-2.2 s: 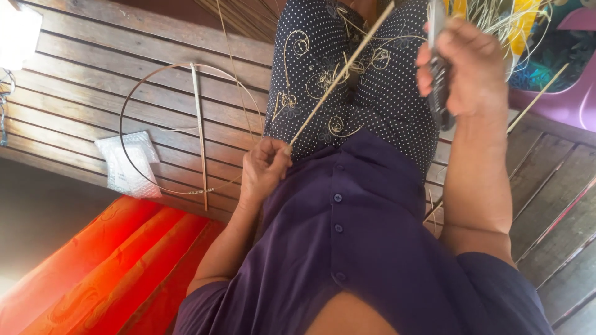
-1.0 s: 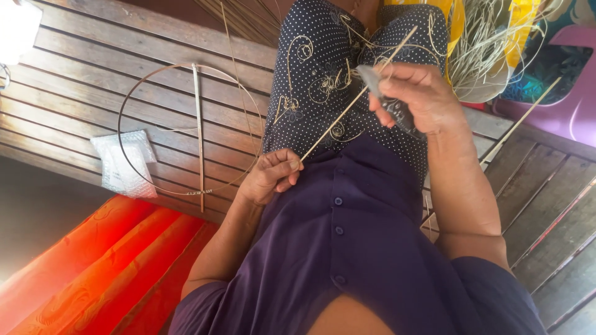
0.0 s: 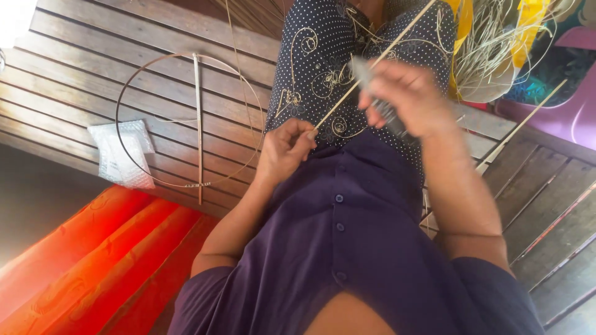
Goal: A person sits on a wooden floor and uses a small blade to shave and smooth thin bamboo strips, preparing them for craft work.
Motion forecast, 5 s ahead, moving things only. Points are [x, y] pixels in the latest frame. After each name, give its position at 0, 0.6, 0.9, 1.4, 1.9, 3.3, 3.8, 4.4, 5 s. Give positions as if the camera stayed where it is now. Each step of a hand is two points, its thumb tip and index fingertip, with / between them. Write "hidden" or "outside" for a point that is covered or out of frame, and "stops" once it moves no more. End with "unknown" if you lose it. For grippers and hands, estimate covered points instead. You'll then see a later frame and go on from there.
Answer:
small knife with black patterned handle: [378, 99] [374, 111] [390, 94] [343, 127] [383, 99] [354, 123] [358, 122] [394, 93] [352, 128]
thin bamboo strip: [372, 65] [375, 70] [371, 79] [366, 60] [369, 78] [371, 68] [375, 70] [363, 68] [373, 67]
left hand: [313, 132]/[312, 138] [317, 139]/[318, 140] [301, 153]/[304, 154] [319, 121]/[323, 122] [308, 147]/[310, 148] [315, 133]/[314, 132] [314, 129]/[312, 129] [306, 131]/[306, 134] [318, 133]/[318, 130]
right hand: [368, 87]/[357, 68] [365, 97]/[353, 87] [381, 76]/[369, 67] [335, 119]/[322, 106] [375, 83]/[365, 80] [348, 111]/[335, 103] [347, 106]/[338, 107] [387, 76]/[379, 51] [343, 116]/[330, 107]

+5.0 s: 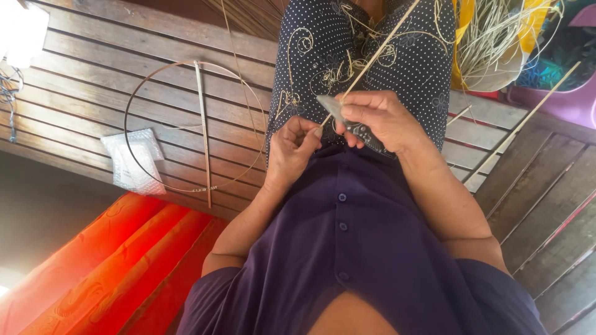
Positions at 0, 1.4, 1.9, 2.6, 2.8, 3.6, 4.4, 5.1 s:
small knife with black patterned handle: [352, 125] [429, 56] [452, 49] [367, 99] [376, 92] [408, 63] [373, 73] [491, 28]
thin bamboo strip: [371, 61] [356, 90] [274, 66] [362, 66] [360, 73] [306, 60] [341, 66] [305, 65]
left hand: [319, 131]/[319, 128] [270, 177]/[268, 183] [254, 159]/[253, 168] [305, 144]/[306, 146] [294, 154]/[293, 161] [263, 143]/[265, 146] [274, 138]/[272, 141] [182, 139]/[189, 139]
right hand: [342, 112]/[329, 105] [419, 34]/[419, 40] [431, 32]/[426, 32] [357, 86]/[349, 93] [363, 78]/[362, 93] [387, 47]/[384, 52] [360, 53]/[354, 56] outside

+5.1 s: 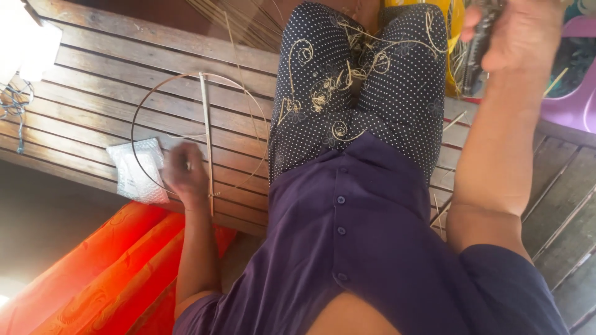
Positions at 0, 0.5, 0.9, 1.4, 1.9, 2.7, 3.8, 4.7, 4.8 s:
small knife with black patterned handle: [481, 37] [359, 100] [433, 72] [465, 50] [355, 112] [384, 91] [338, 136] [398, 83] [413, 63]
thin bamboo strip: [306, 73] [278, 71] [380, 74] [423, 34] [378, 44] [366, 74] [352, 59] [372, 76] [372, 76]
left hand: [187, 146]/[193, 146] [323, 61]/[323, 66] [353, 131]/[365, 124] [285, 111]/[294, 110] [327, 98]/[333, 98] [308, 149]/[311, 154] [320, 123]/[321, 131] [314, 150]/[317, 156] [310, 154]/[312, 161]
right hand: outside [355, 88]/[355, 51] [439, 48]/[427, 48] [473, 18]/[455, 19] [340, 96]/[329, 95] [372, 74]/[363, 74] [329, 127]/[311, 111] [386, 69]/[378, 69] [404, 46]/[405, 58]

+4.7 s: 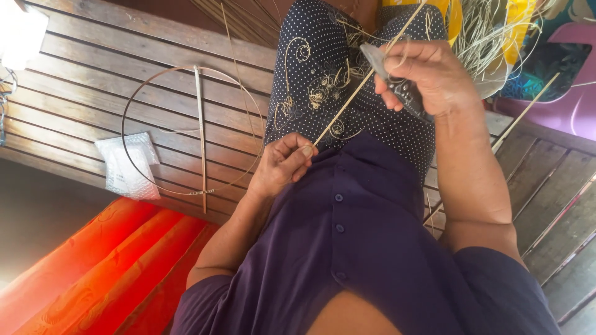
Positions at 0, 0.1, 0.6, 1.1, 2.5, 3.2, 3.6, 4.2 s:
small knife with black patterned handle: [396, 82] [412, 63] [351, 122] [365, 111] [344, 133] [405, 92] [471, 51] [336, 131]
thin bamboo strip: [370, 74] [370, 74] [332, 63] [365, 74] [367, 68] [373, 89] [337, 82] [362, 56]
left hand: [310, 148]/[312, 154] [305, 152]/[308, 159] [299, 134]/[305, 136] [303, 155]/[307, 158] [310, 144]/[311, 142] [288, 172]/[290, 175] [268, 167]/[269, 168] [309, 126]/[309, 125]
right hand: [385, 68]/[376, 68] [404, 45]/[404, 58] [337, 114]/[322, 105] [360, 101]/[342, 97] [334, 124]/[321, 125] [400, 74]/[391, 84] [492, 2]/[479, 15] [323, 119]/[312, 106]

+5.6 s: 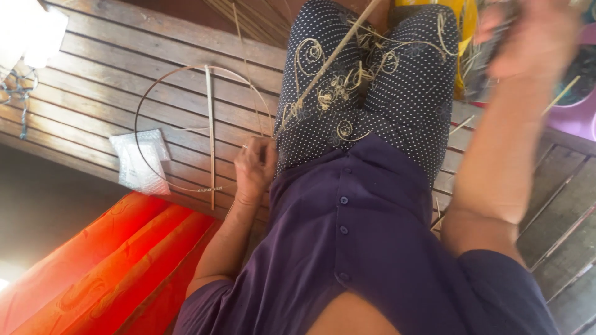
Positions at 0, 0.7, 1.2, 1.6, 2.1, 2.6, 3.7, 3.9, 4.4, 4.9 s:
small knife with black patterned handle: [496, 42] [354, 119] [387, 83] [462, 45] [347, 135] [388, 99] [364, 97] [424, 73] [445, 62] [361, 119]
thin bamboo strip: [326, 65] [365, 64] [358, 79] [320, 77] [365, 62] [369, 85] [287, 61] [391, 54] [394, 68] [379, 50]
left hand: [271, 144]/[270, 147] [315, 134]/[317, 137] [295, 158]/[292, 166] [280, 159]/[279, 169] [322, 132]/[325, 138] [307, 165]/[308, 171] [318, 61]/[318, 68] [296, 77]/[297, 75] [306, 148]/[308, 148] [336, 111]/[340, 113]
right hand: outside [343, 105]/[332, 105] [375, 65]/[367, 63] outside/[459, 2] [335, 124]/[322, 119] [377, 85]/[373, 94] [361, 82]/[353, 42] [432, 49]/[421, 42] [439, 29]/[436, 38] [347, 105]/[336, 91]

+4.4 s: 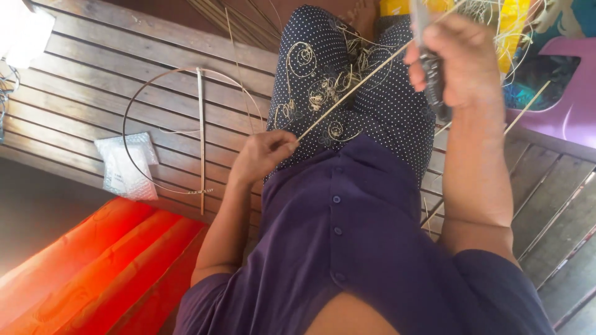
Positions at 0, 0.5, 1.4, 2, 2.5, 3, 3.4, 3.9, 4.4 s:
small knife with black patterned handle: [429, 61] [350, 116] [357, 112] [370, 104] [398, 77] [359, 109] [331, 131] [364, 106] [431, 66]
thin bamboo strip: [382, 67] [368, 49] [368, 63] [368, 71] [363, 82] [311, 84] [360, 59] [358, 75] [350, 83]
left hand: [296, 146]/[298, 146] [326, 108]/[330, 110] [321, 125]/[324, 124] [313, 138]/[317, 138] [293, 158]/[295, 164] [260, 162]/[262, 167] [310, 118]/[309, 121] [301, 132]/[301, 133] [262, 146]/[260, 148]
right hand: [424, 29]/[421, 38] [337, 102]/[326, 89] [351, 100]/[338, 97] [359, 89]/[352, 92] [390, 60]/[389, 61] unknown

